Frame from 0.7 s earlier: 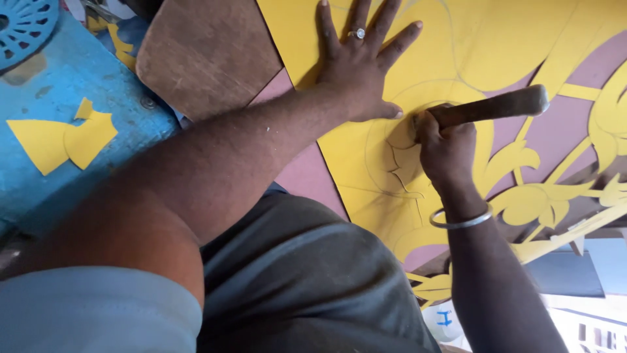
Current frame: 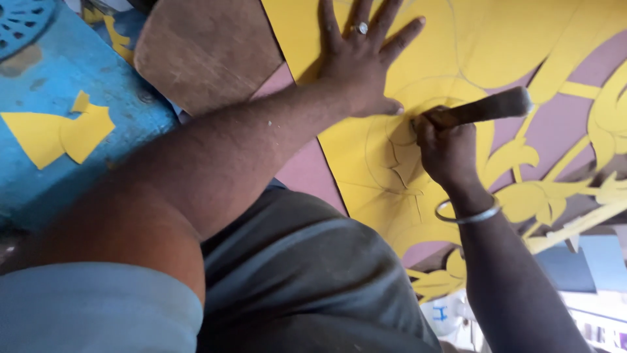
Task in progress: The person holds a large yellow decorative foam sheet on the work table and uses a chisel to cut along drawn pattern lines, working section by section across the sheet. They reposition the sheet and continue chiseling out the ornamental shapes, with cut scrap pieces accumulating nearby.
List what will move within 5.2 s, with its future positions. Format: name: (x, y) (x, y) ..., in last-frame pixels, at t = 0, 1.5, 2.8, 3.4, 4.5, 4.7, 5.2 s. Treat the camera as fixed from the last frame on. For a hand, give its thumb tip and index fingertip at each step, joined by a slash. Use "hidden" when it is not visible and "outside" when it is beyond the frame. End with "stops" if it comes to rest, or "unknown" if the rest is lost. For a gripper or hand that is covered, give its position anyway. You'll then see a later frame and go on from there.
long flat metal chisel: (476, 112) (452, 118) (500, 117) (500, 104) (455, 106) (452, 111) (450, 115)
right hand: (422, 120)/(419, 125) (426, 137)/(423, 130) (444, 110)/(432, 120) (444, 105)/(432, 116) (429, 135)/(427, 130) (430, 136)/(427, 127) (431, 135)/(433, 129)

